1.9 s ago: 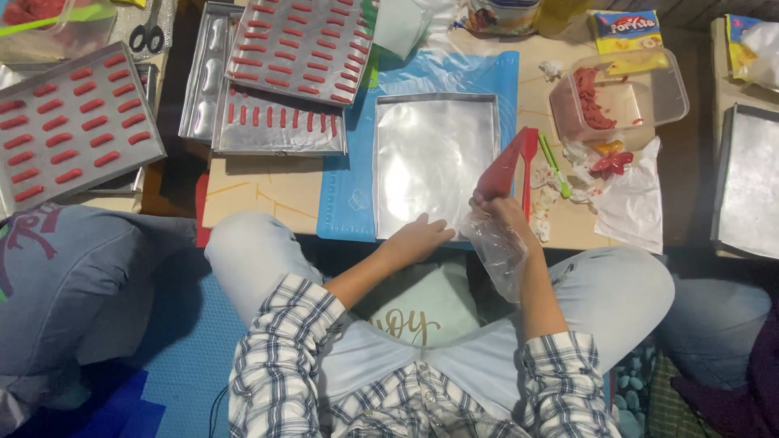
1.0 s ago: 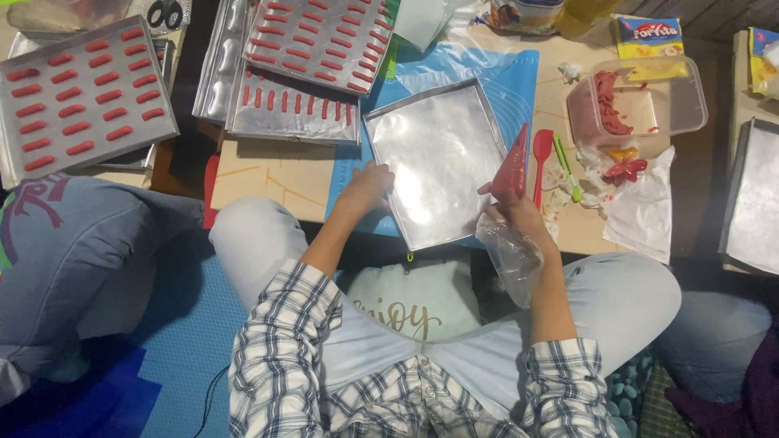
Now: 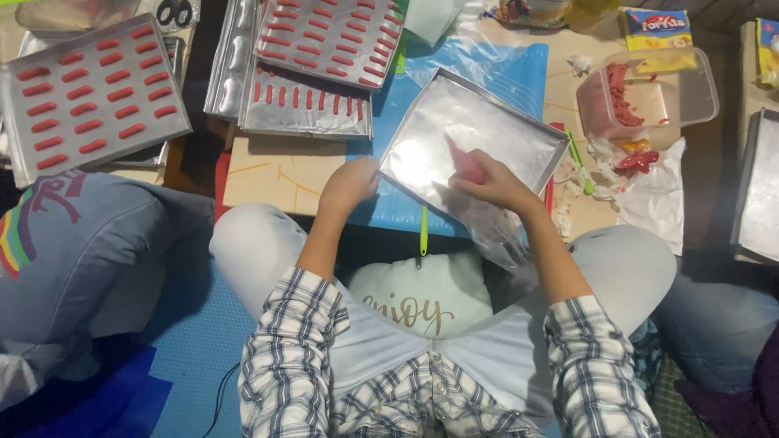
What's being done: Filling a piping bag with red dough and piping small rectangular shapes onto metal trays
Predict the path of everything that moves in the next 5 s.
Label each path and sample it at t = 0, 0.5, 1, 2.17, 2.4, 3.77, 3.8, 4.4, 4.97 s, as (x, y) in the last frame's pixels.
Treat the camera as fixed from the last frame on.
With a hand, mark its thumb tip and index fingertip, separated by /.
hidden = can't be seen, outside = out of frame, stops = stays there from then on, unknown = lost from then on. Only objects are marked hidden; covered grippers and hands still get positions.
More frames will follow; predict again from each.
piping bag with red dough: (477, 180) (429, 184) (420, 183) (421, 183) (420, 183) (425, 185) stops
left hand: (379, 179)/(375, 178) (381, 183)/(381, 162) (380, 179)/(385, 152) stops
right hand: (447, 186)/(462, 169) (404, 185)/(418, 174) (403, 187)/(409, 172) (401, 186)/(407, 171) (398, 185)/(404, 169) (407, 186)/(401, 166) (408, 185)/(400, 166) (414, 188)/(391, 165) (409, 186)/(415, 174)

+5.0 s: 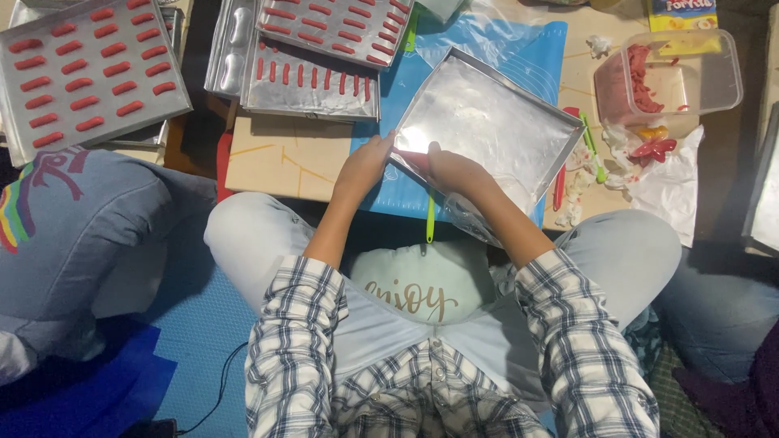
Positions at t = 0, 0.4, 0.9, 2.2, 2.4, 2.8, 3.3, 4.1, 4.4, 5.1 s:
piping bag with red dough: (433, 170) (434, 170) (436, 171) (438, 173) (439, 174) (440, 175) (441, 175) (443, 175) (446, 174) (443, 144)
right hand: (416, 171)/(422, 158) (422, 173)/(416, 156) (423, 181)/(433, 163) (422, 174)/(412, 155) (422, 173)/(408, 156) (426, 179)/(435, 172) (431, 182)/(444, 172) (434, 184)/(447, 174) (423, 186)/(438, 170) (421, 154)/(440, 148)

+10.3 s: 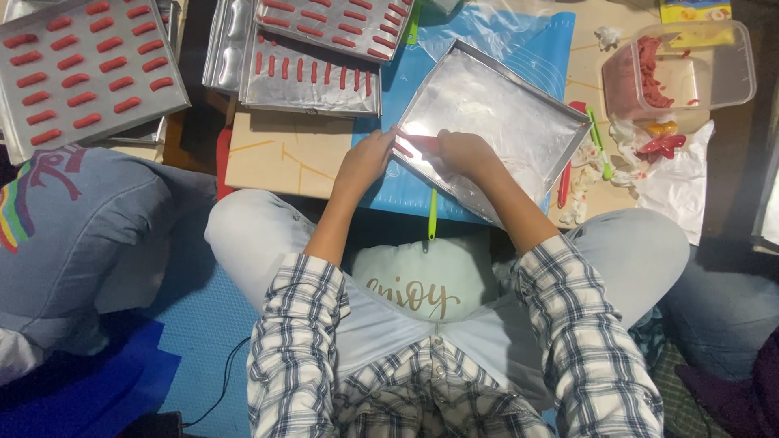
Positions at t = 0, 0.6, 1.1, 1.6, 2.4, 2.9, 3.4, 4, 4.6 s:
piping bag with red dough: (439, 148) (440, 149) (442, 151) (444, 151) (445, 153) (447, 153) (449, 154) stops
right hand: (438, 158)/(443, 155) (439, 158)/(445, 155) (440, 154)/(446, 156) (444, 155)/(447, 156) (447, 160)/(447, 157) (450, 164)/(449, 158) (454, 175)/(452, 160) stops

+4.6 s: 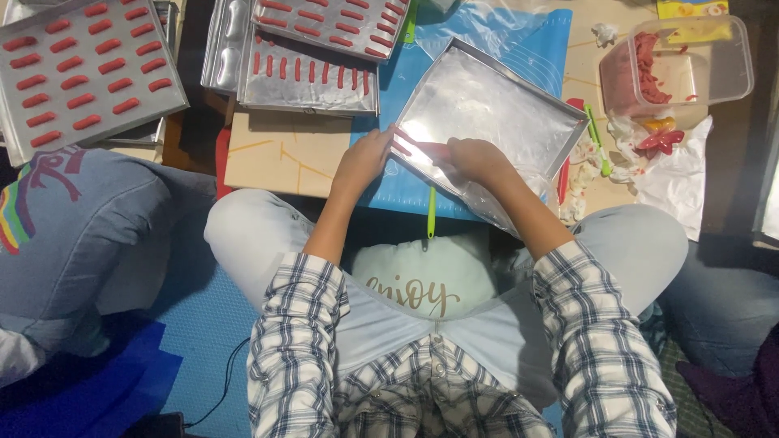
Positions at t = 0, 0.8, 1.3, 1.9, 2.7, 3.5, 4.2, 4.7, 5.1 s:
piping bag with red dough: (450, 156) (451, 154) (467, 147) (442, 132) (434, 133) stops
left hand: (389, 150)/(394, 132) (389, 147)/(395, 133) (391, 146)/(396, 132) (380, 144)/(383, 140) (379, 148)/(382, 152) stops
right hand: (455, 177)/(453, 160) (454, 177)/(444, 163) (446, 152)/(460, 156) (417, 135)/(434, 135) (414, 141)/(432, 138) (420, 141)/(432, 139) (428, 139)/(435, 141) stops

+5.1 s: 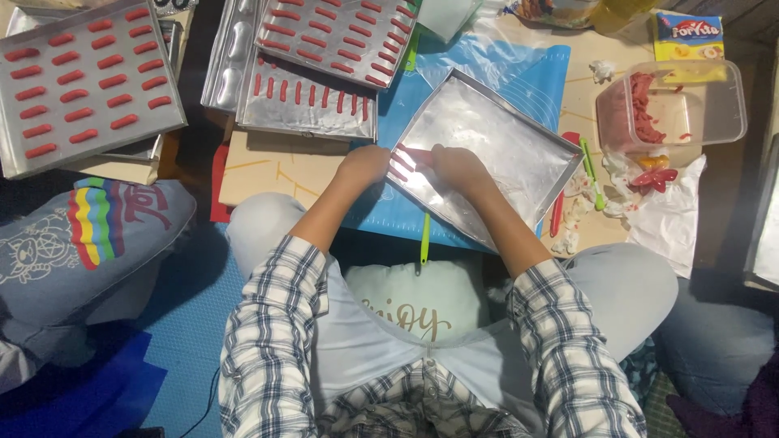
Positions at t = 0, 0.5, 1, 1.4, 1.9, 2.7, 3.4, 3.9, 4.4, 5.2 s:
piping bag with red dough: (435, 162) (435, 162) (436, 162) (437, 163) (438, 164) (440, 166) (442, 168) (444, 170) stops
right hand: (428, 169)/(437, 168) (428, 167)/(438, 168) (429, 164)/(438, 169) (431, 167)/(439, 168) (435, 167)/(439, 169) (439, 172)/(443, 171) (439, 177)/(443, 171) (443, 179)/(444, 175) (447, 179)/(446, 178) (435, 174)/(437, 176)

